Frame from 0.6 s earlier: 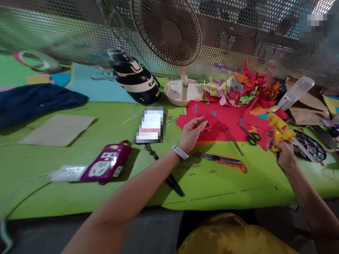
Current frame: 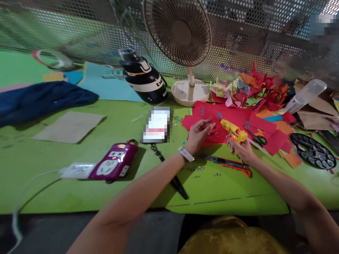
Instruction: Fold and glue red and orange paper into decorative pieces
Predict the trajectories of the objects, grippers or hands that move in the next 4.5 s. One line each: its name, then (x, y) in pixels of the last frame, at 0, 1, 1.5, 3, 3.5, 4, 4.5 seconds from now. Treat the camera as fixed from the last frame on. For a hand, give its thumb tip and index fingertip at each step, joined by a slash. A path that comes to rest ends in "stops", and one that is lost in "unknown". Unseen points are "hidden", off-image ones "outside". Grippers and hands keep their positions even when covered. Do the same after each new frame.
yellow hot glue gun: (235, 133) (233, 133) (233, 133) (239, 130) (294, 147) (305, 153) (308, 157)
left hand: (215, 125)/(212, 121) (216, 125)/(214, 123) (216, 125)/(214, 123) (217, 126)/(214, 123) (214, 123)/(210, 121) (209, 121)/(205, 120) (207, 120)/(203, 119)
right hand: (225, 139)/(228, 141) (225, 138)/(229, 145) (226, 139)/(228, 144) (233, 135)/(240, 136) (292, 154)/(296, 147) (305, 156)/(304, 153) (244, 155)/(238, 149)

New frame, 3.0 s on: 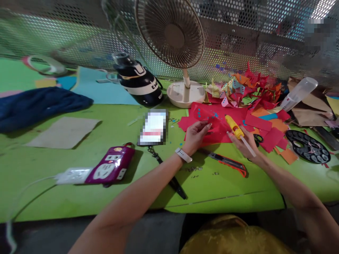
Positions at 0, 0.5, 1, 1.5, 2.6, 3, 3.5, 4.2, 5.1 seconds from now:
metal tweezers: (232, 140) (232, 140) (232, 140) (232, 140) (236, 113) (232, 118) (230, 121) (229, 123) (228, 123)
yellow hot glue gun: (235, 128) (290, 143) (300, 149) (302, 152) stops
small red folded paper piece: (210, 123) (208, 125) (205, 124) stops
left hand: (213, 125)/(210, 123) (210, 123)/(206, 121) (206, 121)/(202, 120) (203, 120)/(199, 120) (199, 119)/(195, 118) (200, 119)/(196, 118) stops
right hand: (230, 134)/(237, 135) (289, 150)/(292, 143) (300, 151)/(300, 148) (241, 153)/(235, 147) (232, 113)/(230, 114) (227, 115)/(226, 118) (224, 119)/(222, 122) (223, 122)/(221, 123) (223, 123)/(220, 124)

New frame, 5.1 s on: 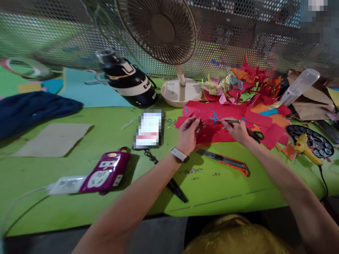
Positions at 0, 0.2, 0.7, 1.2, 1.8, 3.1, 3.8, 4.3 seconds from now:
metal tweezers: (227, 121) (229, 120) (234, 116) (233, 120) (231, 120) (235, 116) (232, 118) (230, 120)
left hand: (200, 119)/(196, 118) (200, 119)/(196, 118) (202, 119)/(198, 119) (210, 123)/(206, 122) (199, 118)/(195, 117) (206, 121)/(202, 121) (209, 123)/(204, 122) (199, 118)/(196, 118)
right hand: (222, 121)/(219, 122) (223, 120)/(220, 122) (228, 115)/(226, 115) (225, 119)/(222, 118) (223, 120)/(221, 121) (227, 115)/(224, 115) (224, 118)/(221, 118) (222, 120)/(220, 121)

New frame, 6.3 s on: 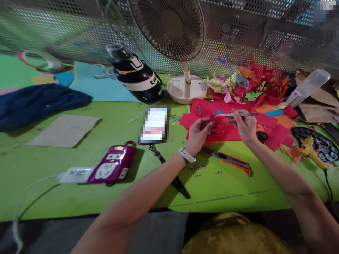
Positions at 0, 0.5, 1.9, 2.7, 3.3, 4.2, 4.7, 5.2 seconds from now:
metal tweezers: (237, 114) (237, 115) (237, 114) (244, 112) (244, 138) stops
yellow hot glue gun: (310, 150) (310, 150) (310, 150) (310, 150) (310, 150) (305, 147) (305, 148) (328, 145)
right hand: (232, 110)/(231, 113) (232, 111)/(231, 114) (235, 108)/(232, 112) (237, 111)/(235, 110) (285, 138)/(280, 128) (301, 152)/(304, 142) (303, 154)/(310, 149) (317, 150)/(314, 146)

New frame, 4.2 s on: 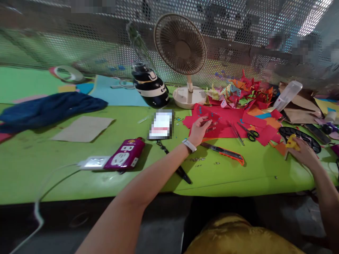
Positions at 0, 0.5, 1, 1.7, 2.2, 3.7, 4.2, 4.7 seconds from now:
yellow hot glue gun: (292, 143) (292, 145) (307, 138) (227, 126) (227, 127) (227, 127) (227, 127) (232, 124)
right hand: (289, 147)/(291, 140) (291, 150)/(297, 145) (299, 143)/(297, 140) (220, 131)/(224, 132) (220, 131)/(227, 136) (220, 131)/(227, 135) (220, 131)/(227, 136) (224, 128)/(231, 130)

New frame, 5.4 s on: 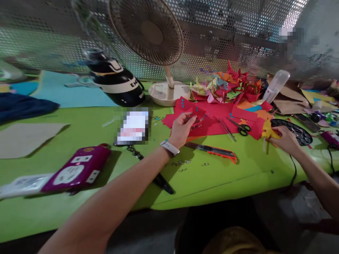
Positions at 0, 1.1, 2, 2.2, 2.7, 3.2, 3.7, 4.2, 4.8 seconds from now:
metal tweezers: (228, 131) (228, 131) (220, 110) (219, 110) (200, 98) (213, 104) (220, 111) (226, 113) (223, 118)
yellow hot glue gun: (269, 131) hidden (279, 136) stops
small red folded paper piece: (196, 116) (193, 117) (189, 116) (187, 116) (186, 117) (186, 116) (188, 116) stops
left hand: (198, 116)/(194, 115) (194, 115)/(192, 114) (187, 114)/(184, 113) (186, 114)/(181, 113) (182, 113)/(179, 113) (184, 113)/(179, 112) (187, 114)/(182, 113) (189, 114)/(184, 113) (190, 114)/(186, 113)
right hand: (268, 138)/(270, 132) (254, 131)/(258, 130) (220, 104)/(223, 107) (213, 113)/(219, 115) (203, 92)/(202, 96) (218, 99)/(215, 102) (215, 114)/(218, 117) (217, 114)/(218, 116) (216, 119)/(214, 120)

